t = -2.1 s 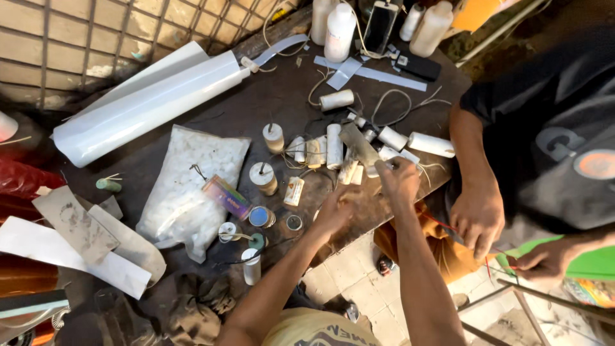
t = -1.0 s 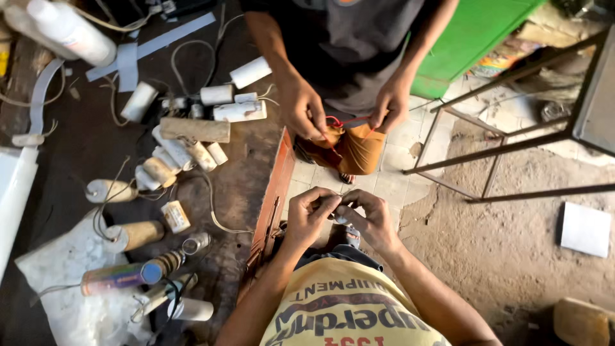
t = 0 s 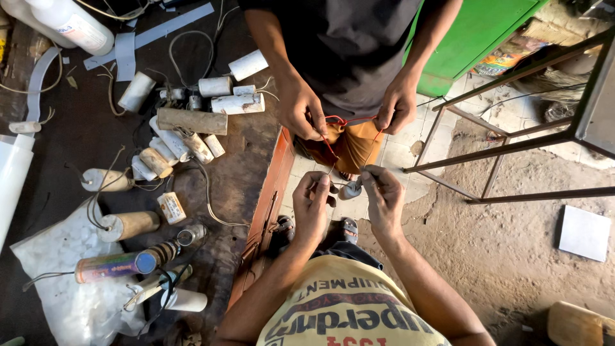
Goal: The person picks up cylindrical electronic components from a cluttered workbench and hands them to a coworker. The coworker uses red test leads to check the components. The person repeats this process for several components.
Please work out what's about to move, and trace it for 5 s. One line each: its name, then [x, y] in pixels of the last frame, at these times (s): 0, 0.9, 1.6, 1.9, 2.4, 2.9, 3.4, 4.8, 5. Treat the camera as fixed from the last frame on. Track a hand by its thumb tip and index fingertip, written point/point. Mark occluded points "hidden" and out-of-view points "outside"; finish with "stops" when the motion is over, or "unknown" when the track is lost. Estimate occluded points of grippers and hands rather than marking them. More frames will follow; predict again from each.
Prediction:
small grey-white capacitor: [350, 190] [349, 193] [325, 195] [328, 193] [331, 193] [334, 214] [321, 214] hidden hidden
left hand: [326, 178]/[332, 182] [326, 179]/[331, 185] [298, 177]/[298, 178] [300, 175]/[300, 175] [306, 174]/[306, 179] [321, 199]/[324, 204] [314, 203]/[318, 204] [226, 151]/[219, 136] [230, 160]/[217, 128]
right hand: [365, 175]/[362, 169] [363, 179]/[360, 173] [345, 182]/[342, 179] [347, 180]/[343, 178] [345, 181]/[341, 179] [344, 209]/[342, 204] [333, 208]/[329, 204] [314, 208]/[312, 201] [327, 210]/[325, 202]

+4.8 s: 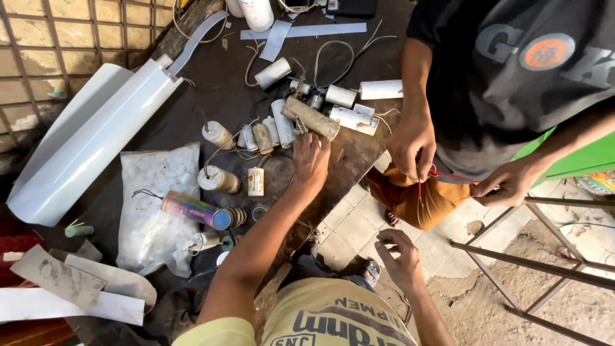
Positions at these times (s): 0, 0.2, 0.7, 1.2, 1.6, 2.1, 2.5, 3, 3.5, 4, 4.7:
small cream capacitor: hidden [318, 152] [403, 252] [417, 270] [418, 271] [419, 261] [416, 258] [424, 253] [432, 250] [391, 243] [440, 289]
left hand: [321, 156]/[322, 141] [320, 166]/[323, 133] [390, 274]/[406, 257] [413, 264]/[416, 257] [416, 266]/[419, 262] [419, 254]/[420, 249] [416, 249]/[417, 251] [417, 248]/[419, 241] [419, 245]/[423, 238] [385, 227]/[387, 229] [438, 292]/[443, 281]
right hand: [378, 245]/[379, 237] [390, 253]/[391, 244] [414, 256]/[404, 248] [412, 271]/[415, 264] [412, 273]/[416, 266] [425, 262]/[425, 255] [427, 259]/[428, 255] [438, 254]/[436, 249] [443, 250]/[440, 247] [421, 251]/[417, 251] [441, 288]/[444, 281]

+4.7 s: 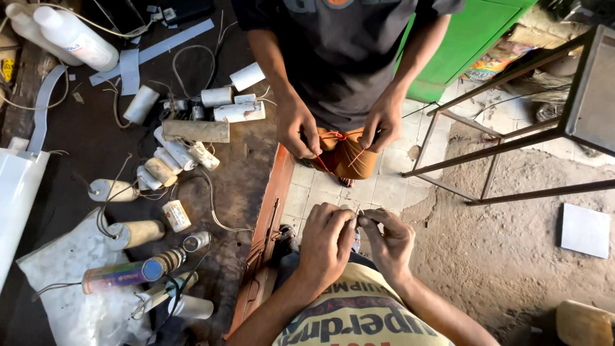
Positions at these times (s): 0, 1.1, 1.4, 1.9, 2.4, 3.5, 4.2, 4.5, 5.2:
small cream capacitor: [357, 223] [307, 230] hidden hidden hidden hidden hidden hidden hidden
white capacitor with short yellow leads: [150, 177] [150, 177] [150, 177] [150, 177] [130, 184] [281, 195] [313, 218] [319, 213] [327, 206]
left hand: [351, 226]/[349, 214] [318, 230]/[312, 222] [226, 204]/[221, 201] [188, 186]/[164, 180] [156, 192]/[123, 180] [272, 198]/[276, 187] [307, 211]/[310, 209] [306, 207]/[310, 204] [309, 202]/[310, 201]
right hand: [362, 222]/[361, 214] [473, 182]/[473, 176] [349, 232]/[347, 225] [345, 212]/[343, 205] [346, 227]/[344, 219] [324, 229]/[318, 218] [319, 219]/[317, 211] [328, 211]/[325, 207] [340, 198]/[338, 199]

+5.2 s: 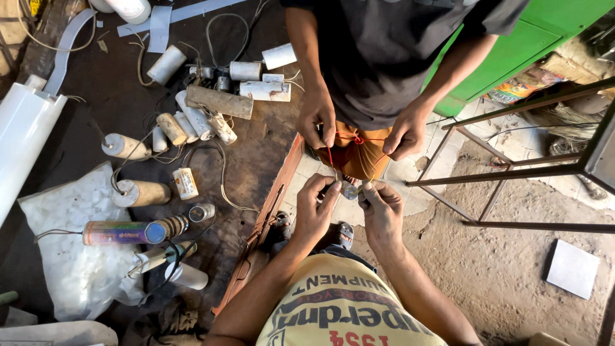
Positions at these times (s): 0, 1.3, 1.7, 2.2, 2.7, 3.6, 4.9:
white capacitor with short yellow leads: [351, 192] [341, 194] [353, 189] [352, 190] [348, 195] [371, 219] outside
left hand: [338, 184]/[338, 184] [327, 187]/[326, 185] [340, 185]/[339, 186] [341, 184]/[341, 187] [338, 188]/[338, 190] [363, 216]/[359, 210] [211, 136]/[208, 133]
right hand: [368, 186]/[365, 188] [359, 187]/[358, 189] [370, 186]/[368, 187] [372, 185]/[369, 186] [366, 191]/[363, 193] [377, 219]/[378, 217] [337, 218]/[333, 214]

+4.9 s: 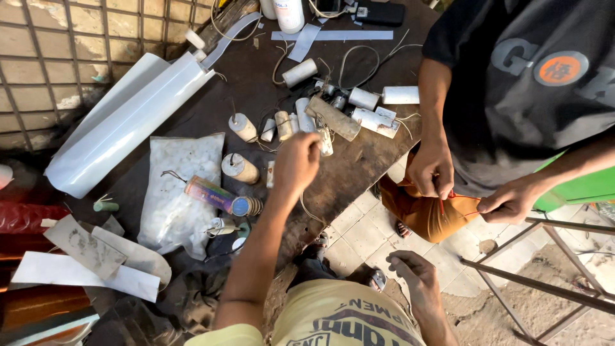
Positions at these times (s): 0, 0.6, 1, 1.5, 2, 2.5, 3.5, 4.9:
white capacitor with long black leads: [268, 130] [254, 137] [251, 135] [280, 141] [361, 210] [424, 271] [460, 314] [444, 278]
left hand: [318, 145]/[317, 142] [279, 121]/[267, 117] [269, 134]/[261, 122] [286, 148]/[278, 139] [355, 227]/[345, 215] [417, 268]/[418, 257] [440, 325]/[456, 300] [430, 248]/[428, 254]
right hand: [395, 262]/[390, 257] [395, 262]/[391, 257] [395, 267]/[390, 262] [387, 266]/[382, 261] [405, 251]/[397, 241] [439, 263]/[424, 259] [539, 319]/[520, 313] [468, 272]/[438, 267]

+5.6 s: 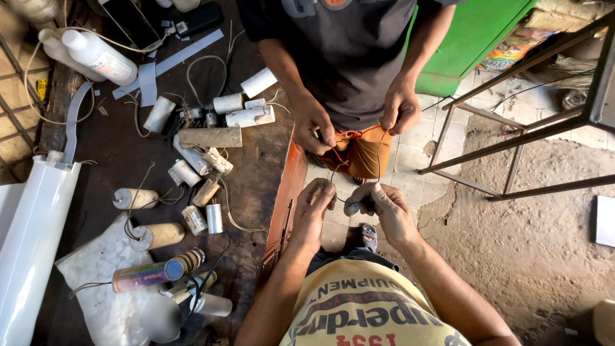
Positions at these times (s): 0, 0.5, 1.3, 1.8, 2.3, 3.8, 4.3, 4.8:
white capacitor with long black leads: [354, 207] [352, 206] [347, 208] [358, 242] [349, 238] [358, 204] stops
left hand: [330, 188]/[333, 192] [329, 189]/[332, 193] [324, 173]/[322, 178] [342, 231]/[338, 236] [337, 222]/[336, 226] [336, 194]/[337, 201] [336, 190]/[337, 195] [335, 188]/[337, 192]
right hand: [375, 185]/[354, 201] [375, 184]/[356, 202] [369, 196]/[350, 213] [372, 244]/[362, 253] [371, 244]/[368, 253] [393, 181]/[388, 181] stops

